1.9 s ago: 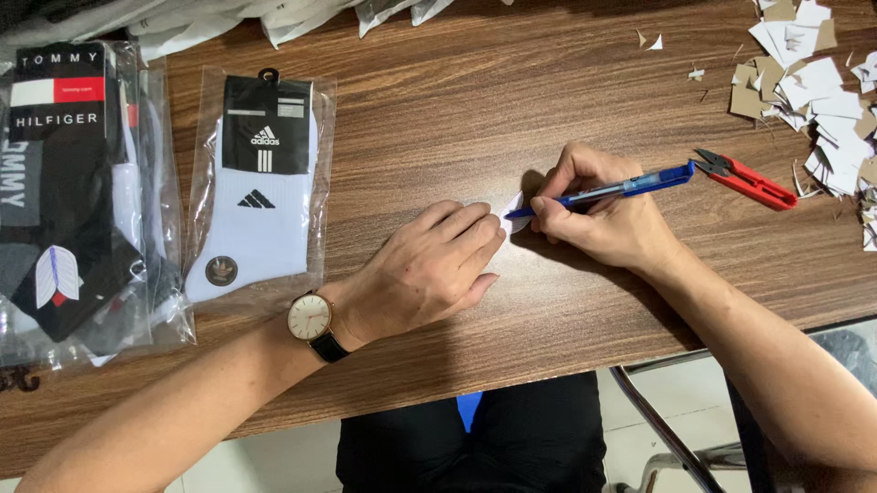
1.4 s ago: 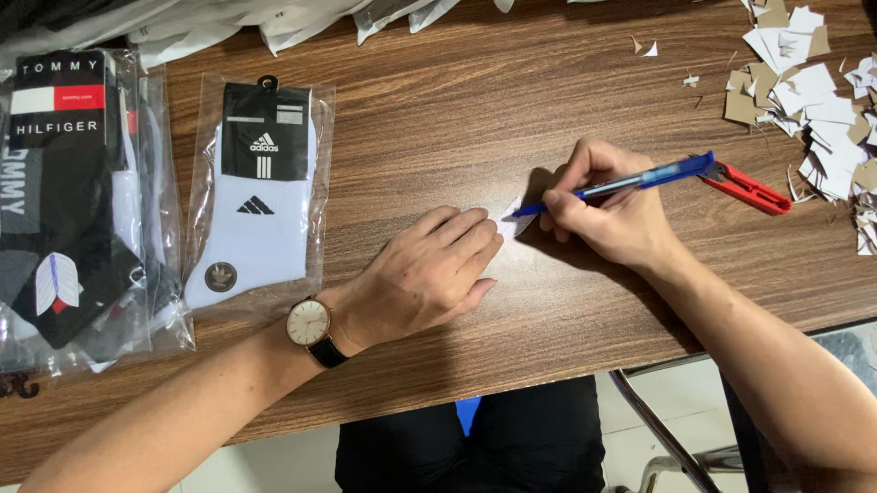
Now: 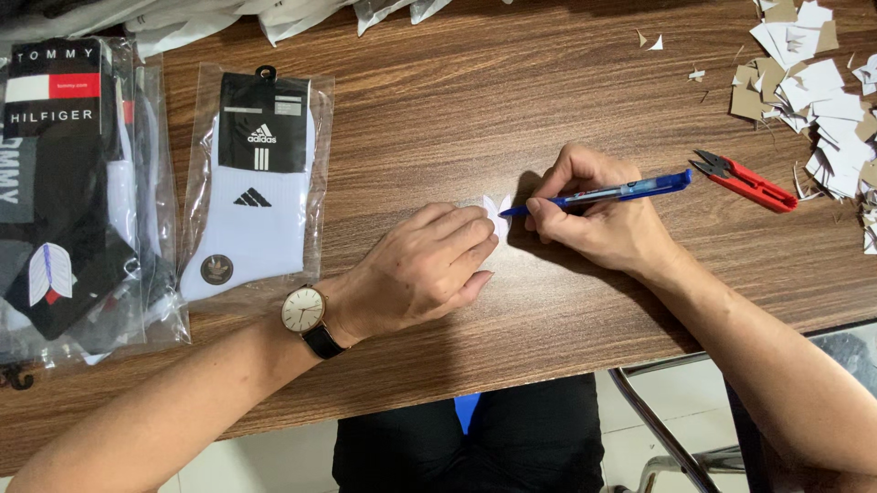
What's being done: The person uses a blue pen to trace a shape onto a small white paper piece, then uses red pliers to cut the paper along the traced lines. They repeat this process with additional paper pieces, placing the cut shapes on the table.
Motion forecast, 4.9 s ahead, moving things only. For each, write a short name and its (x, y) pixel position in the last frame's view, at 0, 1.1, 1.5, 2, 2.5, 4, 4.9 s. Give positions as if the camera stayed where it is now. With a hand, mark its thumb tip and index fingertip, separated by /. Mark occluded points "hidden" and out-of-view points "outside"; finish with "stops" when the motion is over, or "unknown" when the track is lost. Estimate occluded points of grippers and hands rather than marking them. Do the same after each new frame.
right hand: (535, 205)/(552, 204) (535, 210)/(552, 209) (538, 218)/(552, 216) (535, 225)/(551, 221) (535, 209)/(552, 209) (535, 211)/(551, 209) (531, 226)/(547, 221)

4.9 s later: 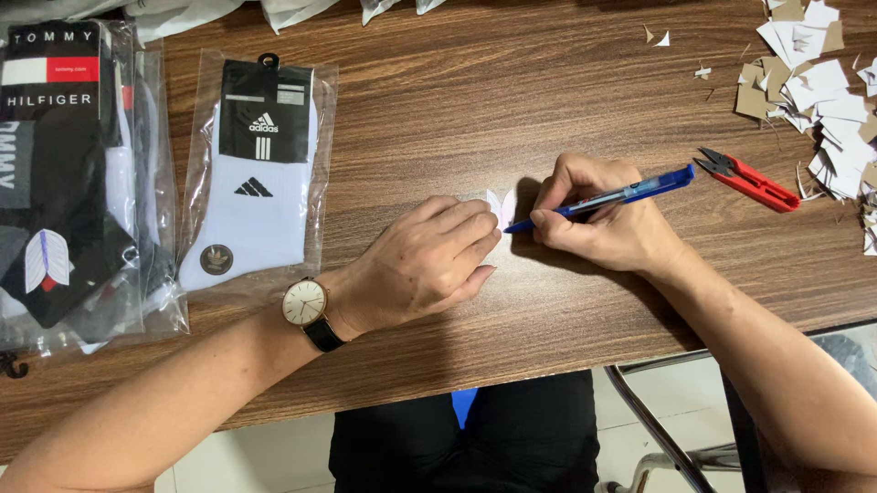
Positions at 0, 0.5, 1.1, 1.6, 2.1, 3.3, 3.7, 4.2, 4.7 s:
blue pen: (600, 200) (596, 195) (598, 194) (598, 194) (600, 196) (597, 200) (598, 195) (609, 186) (524, 156)
white wing-shaped paper cutout: (502, 210) (499, 212) (499, 213) (499, 213) (500, 213) (501, 212) (500, 213) (499, 215) (494, 241)
left hand: (494, 272)/(498, 238) (492, 271)/(496, 240) (494, 274)/(495, 242) (494, 273)/(494, 241) (493, 271)/(496, 240) (495, 271)/(497, 239) (494, 272)/(495, 240) (495, 266)/(495, 239) (492, 254)/(486, 252)
right hand: (538, 220)/(555, 216) (538, 205)/(555, 202) (536, 200)/(553, 197) (538, 199)/(555, 196) (539, 206)/(556, 202) (538, 212)/(554, 210) (535, 199)/(554, 197) (547, 171)/(566, 171) (635, 147)/(604, 110)

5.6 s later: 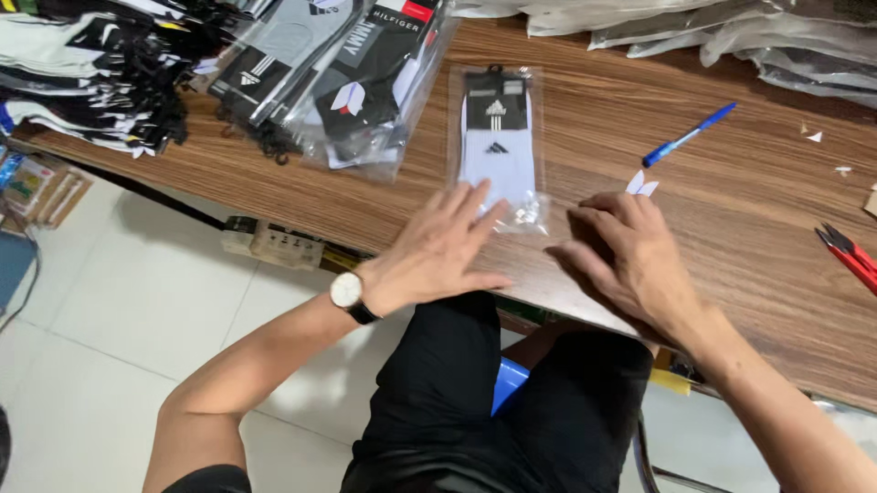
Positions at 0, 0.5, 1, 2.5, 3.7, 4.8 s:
white wing-shaped paper cutout: (641, 186) (641, 186) (641, 186) hidden hidden (518, 192)
bagged white Adidas crew socks: (497, 149) (495, 169) (500, 166) (498, 161) (513, 160) (508, 158)
left hand: (502, 284)/(493, 203) (517, 267)/(511, 234) (510, 188)/(536, 155) (486, 240)/(483, 237) (534, 225)/(526, 217) (519, 290)/(520, 220)
right hand: (573, 246)/(578, 214) (560, 231)/(562, 210) (563, 265)/(553, 256) (609, 282)/(614, 278) (540, 249)/(544, 232) (570, 249)/(566, 194)

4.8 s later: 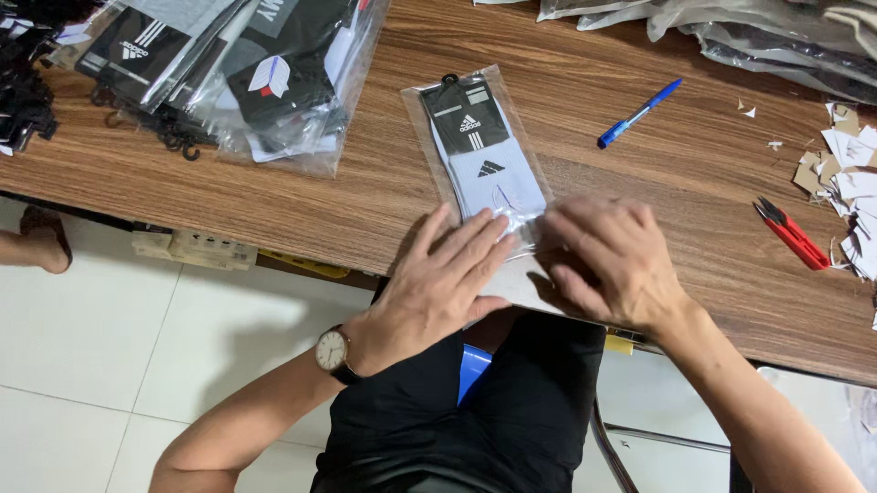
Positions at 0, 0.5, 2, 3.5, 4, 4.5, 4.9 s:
bagged white Adidas crew socks: (486, 164) (491, 161) (442, 3) hidden hidden hidden outside
bagged white Adidas ankle socks: hidden hidden hidden outside outside outside (817, 459)
left hand: (503, 309)/(509, 237) (510, 314)/(501, 237) (486, 304)/(447, 246) unknown
right hand: (558, 266)/(556, 209) (536, 290)/(532, 218) (464, 64)/(450, 48) outside outside outside (859, 397)/(798, 358)

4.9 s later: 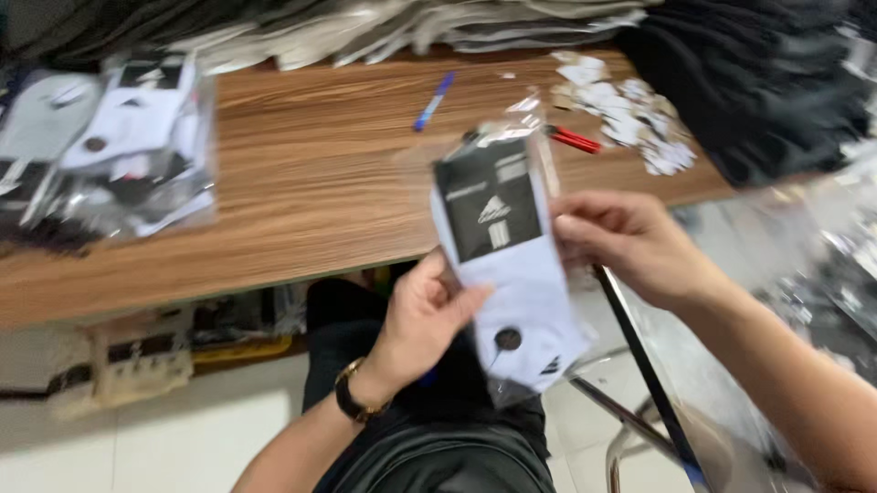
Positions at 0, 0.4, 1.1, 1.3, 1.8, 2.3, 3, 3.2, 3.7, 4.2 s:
bagged white Adidas ankle socks: (507, 260) (332, 206) (417, 173) (364, 158) (313, 163) (295, 167) (281, 185) stops
small white and brown card piece: hidden hidden hidden hidden hidden hidden hidden hidden (614, 76) (431, 165)
left hand: (483, 295)/(484, 254) (308, 224)/(322, 209) (323, 278)/(332, 259) (303, 262)/(300, 234) (357, 229)/(329, 185) (339, 214)/(309, 163) (458, 182)/(444, 149) (452, 188)/(441, 155) (450, 186)/(442, 155) (426, 169)/(429, 162)
right hand: (568, 220)/(540, 217) (447, 149)/(426, 128) (475, 103)/(475, 102) (444, 68)/(439, 48) (323, 186)/(306, 142) (479, 107)/(478, 101) (621, 86)/(622, 80) (635, 74)/(630, 66) (622, 69)/(623, 51) (443, 151)/(433, 125)

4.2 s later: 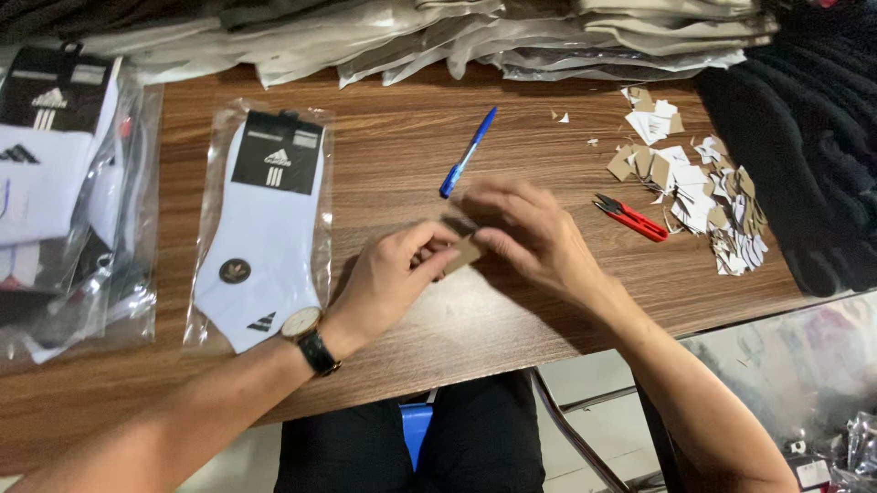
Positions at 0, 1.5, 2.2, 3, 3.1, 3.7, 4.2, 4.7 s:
red thread snips: (632, 218) (487, 225) (490, 237) (487, 239) (489, 236) (477, 265) (513, 239) (485, 232)
small white and brown card piece: (462, 253) (448, 243) (437, 232) (447, 239) (448, 233) (455, 244) (448, 235) (431, 226)
left hand: (455, 258)/(458, 244) (442, 255)/(430, 250) (432, 248)/(435, 218) (437, 248)/(441, 233) (434, 247)/(439, 229) (449, 259)/(449, 246) (445, 253)/(445, 218) (429, 231)/(432, 238)
right hand: (480, 237)/(470, 199) (456, 244)/(460, 237) (457, 251)/(449, 217) (459, 247)/(450, 231) (458, 248)/(450, 228) (464, 243)/(459, 236) (469, 233)/(467, 215) (446, 243)/(450, 242)

